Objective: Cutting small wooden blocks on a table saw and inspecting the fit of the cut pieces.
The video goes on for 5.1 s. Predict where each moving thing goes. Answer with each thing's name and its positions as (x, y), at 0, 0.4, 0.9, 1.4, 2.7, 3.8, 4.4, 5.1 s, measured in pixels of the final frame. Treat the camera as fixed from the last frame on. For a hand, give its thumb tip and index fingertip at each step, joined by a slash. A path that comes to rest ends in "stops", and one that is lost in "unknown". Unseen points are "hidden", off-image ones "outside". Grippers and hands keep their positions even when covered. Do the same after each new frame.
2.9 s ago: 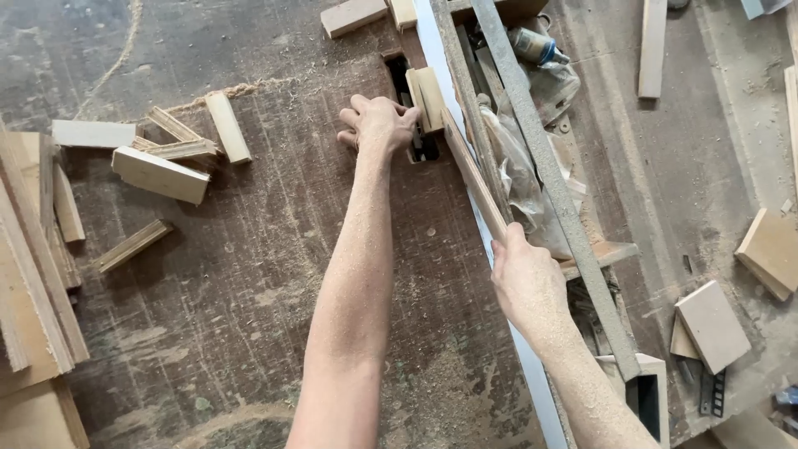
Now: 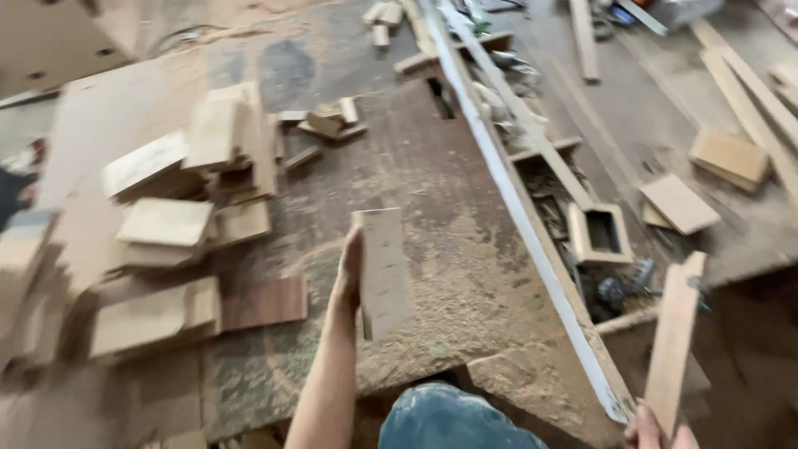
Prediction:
long wooden push stick: (673, 343) (695, 363) (637, 292) (524, 220) (472, 128) (449, 73) (493, 165) (474, 125)
pale plywood board: (383, 272) (454, 199) (445, 172) (450, 166) (426, 115) (428, 152) (445, 145) (432, 112)
left hand: (356, 231)/(384, 233) (481, 191)/(475, 173) (445, 198)/(414, 170) (438, 191)/(435, 164) (426, 136)/(421, 120) (418, 178)/(420, 153) (438, 170)/(436, 151) (424, 133)/(423, 120)
right hand: (644, 410)/(635, 417) (648, 416)/(645, 415) (614, 343)/(607, 350) (533, 261)/(539, 263) (486, 154)/(494, 158) (463, 97)/(469, 96) (505, 193)/(515, 198) (487, 152)/(495, 157)

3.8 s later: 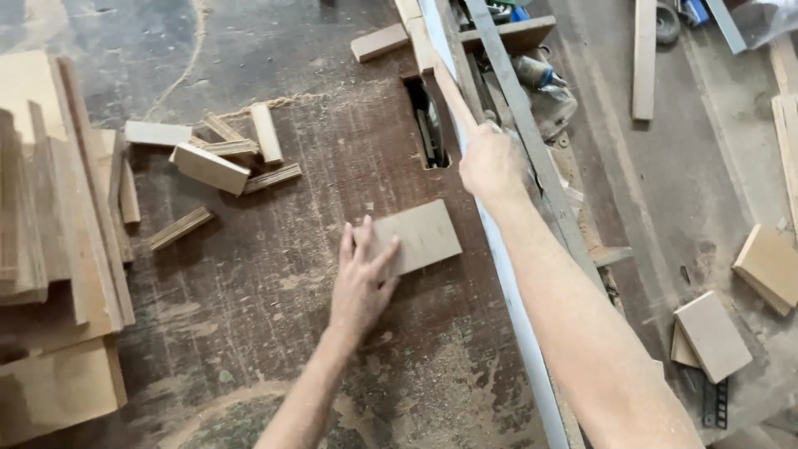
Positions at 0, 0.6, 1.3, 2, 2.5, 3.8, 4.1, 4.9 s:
long wooden push stick: (456, 102) (518, 304) (493, 221) (469, 133) (520, 180) (484, 192) (471, 146) (526, 317)
pale plywood board: (411, 239) (437, 220) (419, 158) (399, 140) (444, 226) (417, 130) (407, 123) (461, 230)
left hand: (394, 282)/(399, 243) (421, 256)/(422, 231) (404, 192)/(403, 170) (389, 175)/(388, 152) (435, 263)/(432, 238) (408, 160)/(407, 148) (399, 154)/(401, 142) (455, 261)/(450, 256)
right hand: (477, 153)/(483, 148) (537, 372)/(547, 372) (513, 284)/(522, 290) (489, 189)/(494, 189) (545, 258)/(542, 258) (503, 250)/(512, 258) (488, 200)/(494, 203) (545, 384)/(557, 382)

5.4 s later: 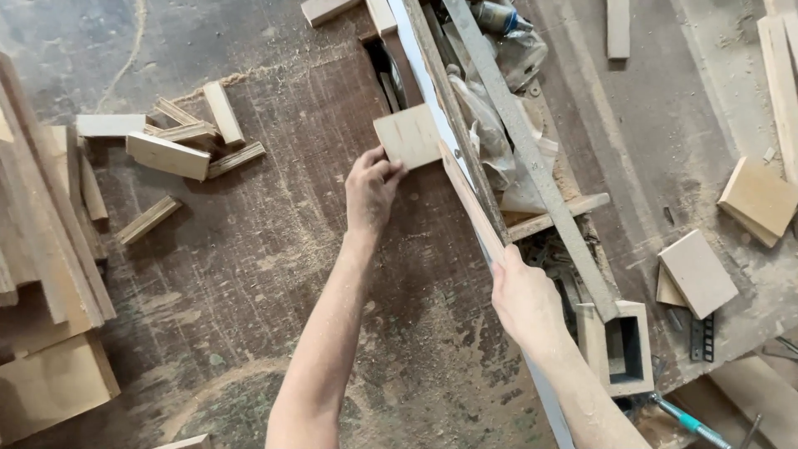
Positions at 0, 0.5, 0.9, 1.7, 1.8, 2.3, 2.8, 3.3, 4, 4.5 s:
long wooden push stick: (471, 203) (456, 160) (441, 133) (487, 199) (500, 256) (478, 219) (468, 195) (460, 181) (444, 143) (420, 57)
pale plywood board: (409, 137) (395, 101) (380, 76) (434, 188) (440, 184) (424, 147) (415, 123) (410, 111) (391, 80) (355, 152)
left hand: (404, 171)/(399, 165) (391, 137)/(378, 134) (378, 111)/(367, 104) (440, 221)/(430, 203) (448, 218)/(436, 205) (429, 180)/(420, 173) (392, 161)/(372, 120) (404, 152)/(380, 94) (399, 114)/(373, 57) (362, 193)/(328, 131)
right hand: (496, 265)/(506, 272) (482, 224)/(493, 231) (464, 190)/(475, 196) (517, 274)/(526, 275) (519, 332)/(529, 327) (499, 285)/(509, 276) (487, 255)/(496, 256) (480, 242)/(489, 248) (468, 203)/(479, 208) (448, 113)/(460, 116)

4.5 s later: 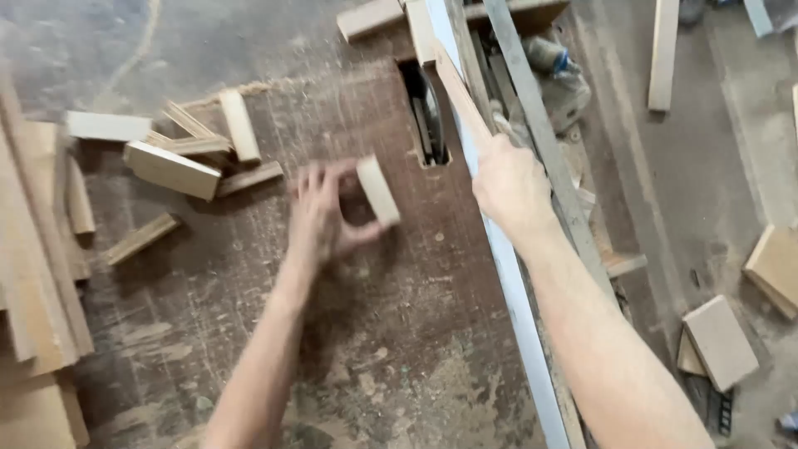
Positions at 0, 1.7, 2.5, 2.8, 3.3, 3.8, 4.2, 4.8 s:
long wooden push stick: (461, 102) hidden outside (549, 407) (571, 408) outside outside outside
pale plywood board: (378, 191) (118, 246) stops
plywood board with dark knots: hidden outside (439, 287) (448, 280) (472, 320) (453, 334) (466, 327) (462, 322)
left hand: (384, 239)/(355, 170) outside (407, 331)/(379, 263) (411, 326)/(412, 270) (405, 348)/(428, 329) (433, 382)/(421, 334) (430, 368)/(434, 321) (431, 363)/(434, 319)

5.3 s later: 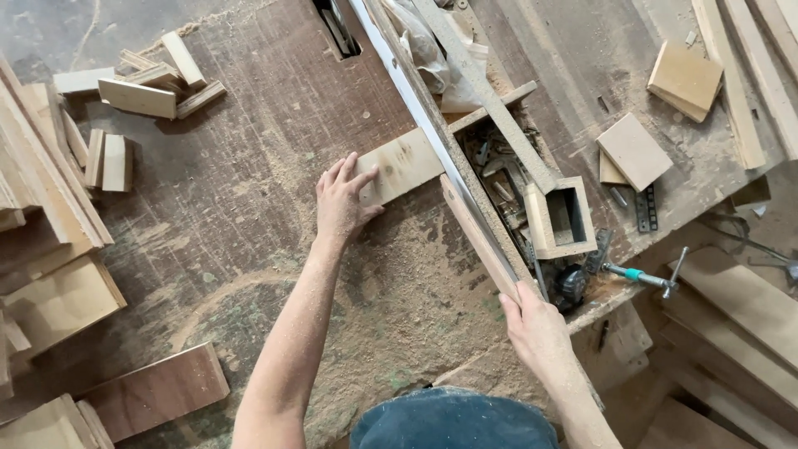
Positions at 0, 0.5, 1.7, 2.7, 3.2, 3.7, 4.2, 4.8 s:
long wooden push stick: (480, 241) (505, 253) (495, 303) (477, 221) (471, 212) (445, 163) (419, 119) (406, 92)
plywood board with dark knots: (398, 167) (385, 169) (390, 230) (398, 155) (392, 158) (368, 121) (343, 78) (328, 54)
left hand: (382, 209)/(375, 168) (335, 229)/(300, 196) (399, 254)/(392, 206) (398, 206)/(373, 142) (380, 204)/(370, 166) (359, 167)/(347, 131) (335, 127)/(325, 90) (321, 106)/(313, 65)
right hand: (503, 295)/(512, 311) (523, 316)/(528, 334) (516, 369)/(519, 378) (502, 277)/(512, 282) (500, 266)/(509, 270) (472, 216)/(484, 220) (444, 168)/(456, 176) (427, 142)/(441, 148)

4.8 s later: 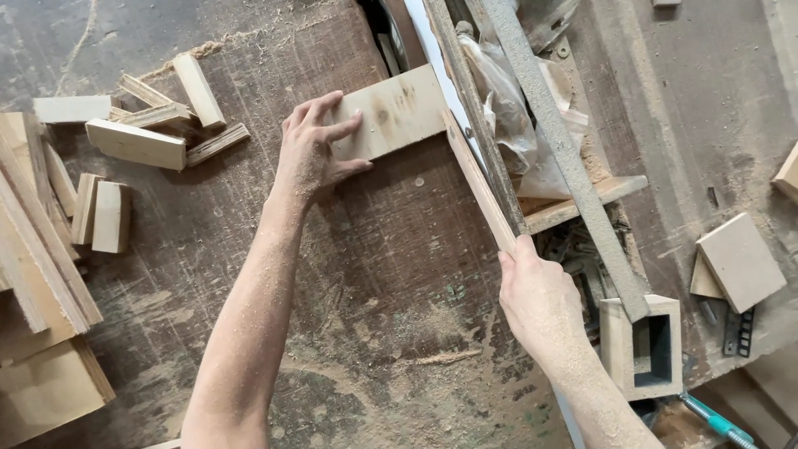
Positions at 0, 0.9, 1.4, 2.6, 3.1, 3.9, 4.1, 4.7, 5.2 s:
long wooden push stick: (479, 181) (455, 128) (433, 57) (526, 287) (494, 227) (460, 123) (443, 85) outside (721, 157)
plywood board with dark knots: (384, 116) (369, 69) (359, 120) (412, 165) (397, 141) (372, 60) (357, 50) (437, 260) (438, 264)
small cut plywood block: hidden hidden hidden hidden hidden hidden (395, 6) outside outside
left hand: (364, 169)/(361, 119) (348, 121)/(340, 69) (340, 172)/(333, 121) (397, 231)/(388, 205) (385, 197)/(374, 178) (354, 112)/(344, 85) (346, 98)/(336, 71) (403, 286)/(392, 245) outside
right hand: (501, 258)/(513, 258) (480, 200)/(495, 209) (459, 130)/(473, 135) (549, 363)/(557, 361) (516, 301)/(527, 299) (483, 197)/(495, 202) (470, 157)/(483, 163) (505, 27)/(503, 44) (672, 186)/(639, 200)

